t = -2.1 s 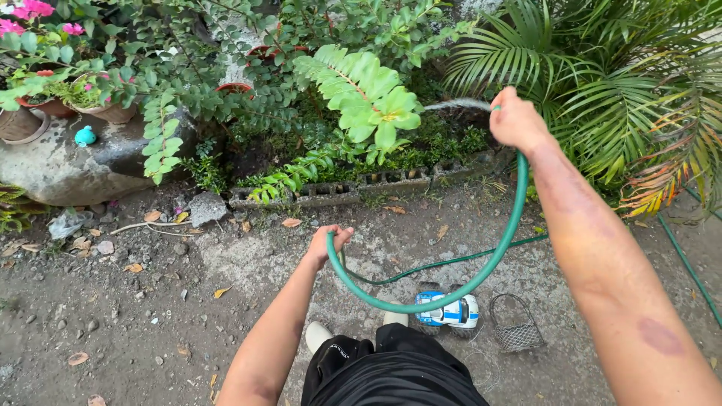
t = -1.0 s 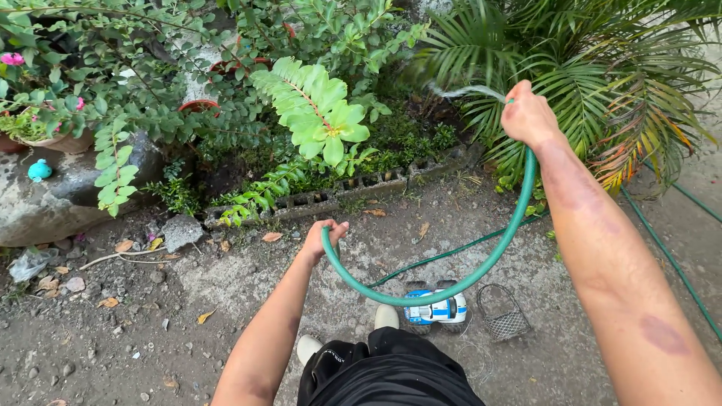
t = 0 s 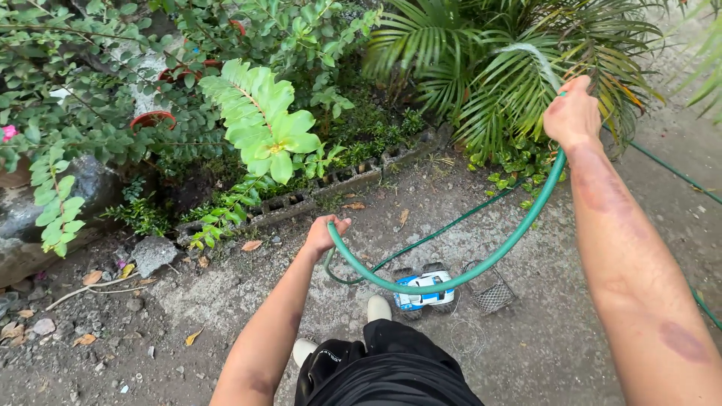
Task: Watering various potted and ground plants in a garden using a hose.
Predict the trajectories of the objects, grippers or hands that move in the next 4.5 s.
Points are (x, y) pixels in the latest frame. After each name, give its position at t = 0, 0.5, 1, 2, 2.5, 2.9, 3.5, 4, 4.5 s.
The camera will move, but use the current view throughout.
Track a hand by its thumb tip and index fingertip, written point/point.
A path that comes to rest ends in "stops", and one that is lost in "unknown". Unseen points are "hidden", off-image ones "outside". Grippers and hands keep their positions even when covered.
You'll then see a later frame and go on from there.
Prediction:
green garden hose: (481, 268) (481, 270) (478, 269) (467, 291) (462, 288) (462, 284) (410, 296) (343, 297) (207, 335)
left hand: (350, 222)/(336, 235) (352, 220)/(338, 232) (345, 221)/(334, 234) (343, 219)/(334, 233) (337, 222)/(327, 236) (337, 222)/(328, 236) (293, 239)/(291, 254) (204, 324)/(218, 325) outside
right hand: (561, 99)/(570, 88) (568, 101)/(577, 91) (558, 106)/(567, 95) (500, 136)/(501, 132) (494, 131)/(496, 127) (494, 129)/(496, 127) (353, 148)/(351, 145) (218, 164)/(213, 157) (43, 208)/(45, 190)

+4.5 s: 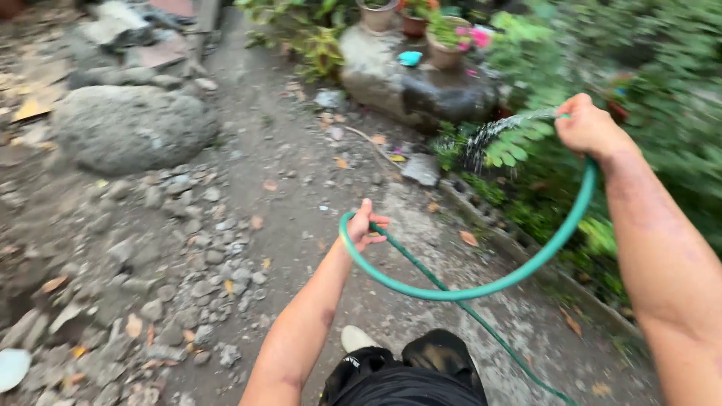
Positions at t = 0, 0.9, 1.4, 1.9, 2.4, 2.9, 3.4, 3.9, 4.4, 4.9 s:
green garden hose: (494, 288) (367, 89) (326, 50) (303, 19) (302, 28) (298, 26) (278, 22) (248, 31) (200, 25) (212, 50)
left hand: (365, 201)/(378, 213) (257, 40)/(267, 62) (231, 4)/(243, 27) outside outside outside outside/(261, 0) outside/(239, 4) outside outside/(225, 7)
right hand: (555, 121)/(564, 112) outside outside outside outside outside outside outside (292, 3)/(295, 5) (305, 17)/(307, 21)

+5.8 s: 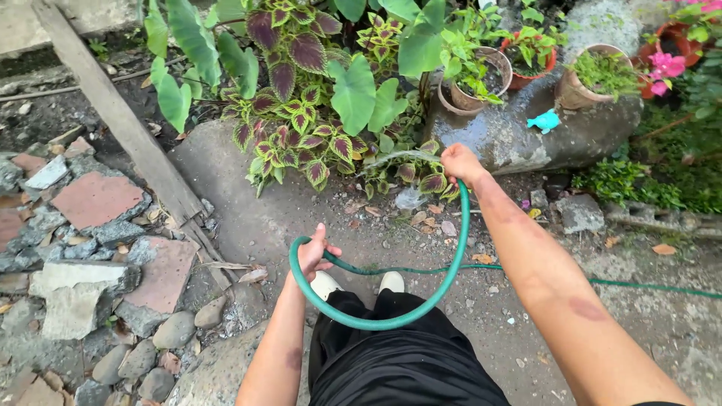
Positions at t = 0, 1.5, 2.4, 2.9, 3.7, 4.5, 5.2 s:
green garden hose: (406, 319) (401, 306) (412, 281) (384, 266) (351, 208) (226, 130) (141, 146)
left hand: (321, 224)/(328, 244) (317, 218)/(327, 237) (313, 225)/(323, 235) (295, 216)/(300, 219) (248, 192)/(259, 201) (113, 160)/(125, 159) (59, 120)/(73, 132)
right hand: (441, 160)/(442, 166) (424, 126)/(425, 124) (415, 73)/(417, 71) (377, 64)/(378, 64) (297, 30)/(302, 34) (223, 14)/(228, 19) outside

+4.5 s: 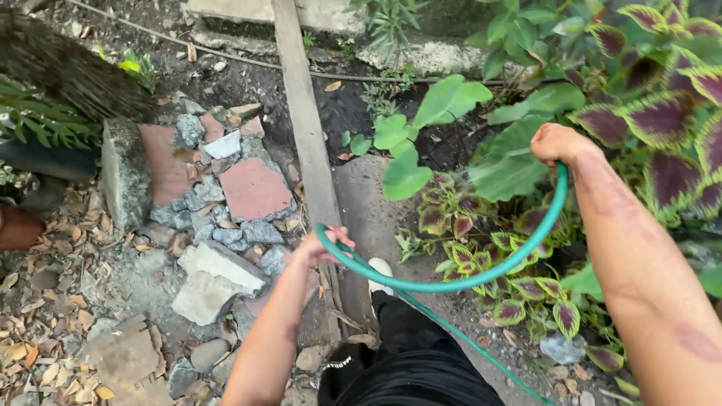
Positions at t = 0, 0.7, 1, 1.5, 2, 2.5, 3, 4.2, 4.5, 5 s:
green garden hose: (483, 277) (384, 247) (370, 234) (386, 253) (394, 151) (389, 106) (309, 90) outside outside outside
left hand: (343, 237)/(350, 237) (303, 164)/(307, 178) (296, 141)/(304, 153) (323, 158)/(327, 169) (299, 73)/(308, 88) (305, 59)/(312, 74) (254, 15)/(252, 30) outside outside outside
right hand: (536, 149)/(536, 154) (432, 88)/(435, 87) (420, 73)/(423, 74) (443, 77)/(448, 77) outside outside outside outside outside outside

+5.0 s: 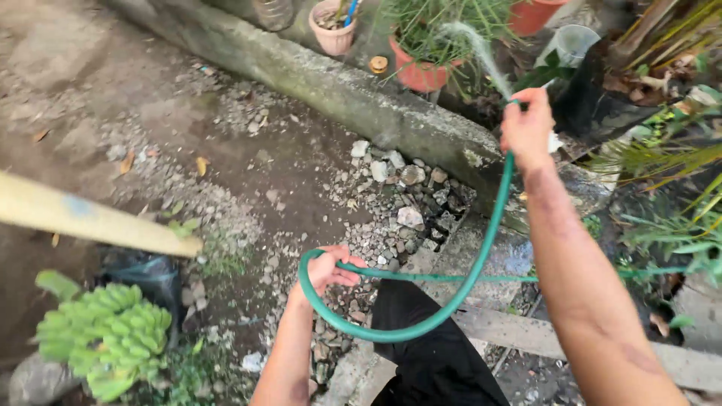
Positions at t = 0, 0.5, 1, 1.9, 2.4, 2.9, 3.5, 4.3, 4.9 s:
green garden hose: (442, 316) (401, 305) (353, 320) (345, 345) (415, 364) (422, 343) (440, 360) (473, 384) (477, 387)
left hand: (346, 249)/(357, 259) (350, 204)/(358, 215) (342, 221)/(353, 236) (344, 237)/(354, 252) (366, 252)/(376, 266) (371, 226)/(379, 237) (392, 223)/(398, 232) (402, 240)/(406, 256) (393, 246)/(397, 262)
right hand: (510, 106)/(517, 102) (479, 92)/(485, 88) (430, 86)/(437, 83) (430, 87)/(438, 79) (480, 78)/(487, 67) (498, 70)/(510, 60) (651, 152)/(655, 144) outside outside

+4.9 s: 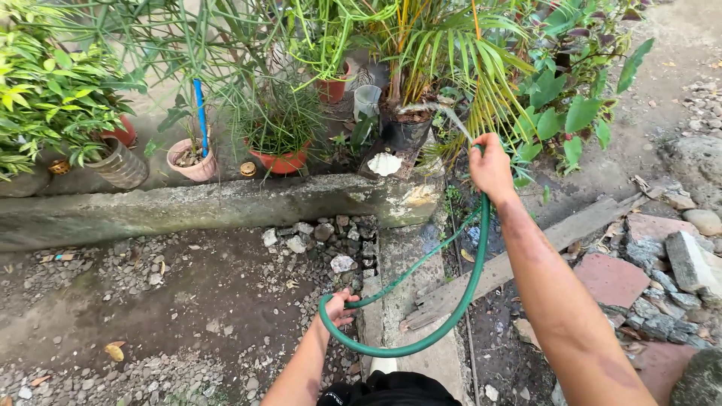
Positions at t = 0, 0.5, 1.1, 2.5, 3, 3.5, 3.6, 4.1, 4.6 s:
green garden hose: (444, 328) (443, 331) (424, 317) (407, 305) stops
left hand: (347, 288)/(356, 296) (344, 289)/(354, 297) (329, 262)/(336, 267) (314, 268)/(322, 268) (320, 265)/(332, 272) stops
right hand: (473, 148)/(476, 144) (472, 154)/(475, 149) (468, 148)/(472, 144) (404, 129)/(407, 124) (405, 130)/(408, 125) (406, 130)/(408, 127) (405, 130)/(408, 126) stops

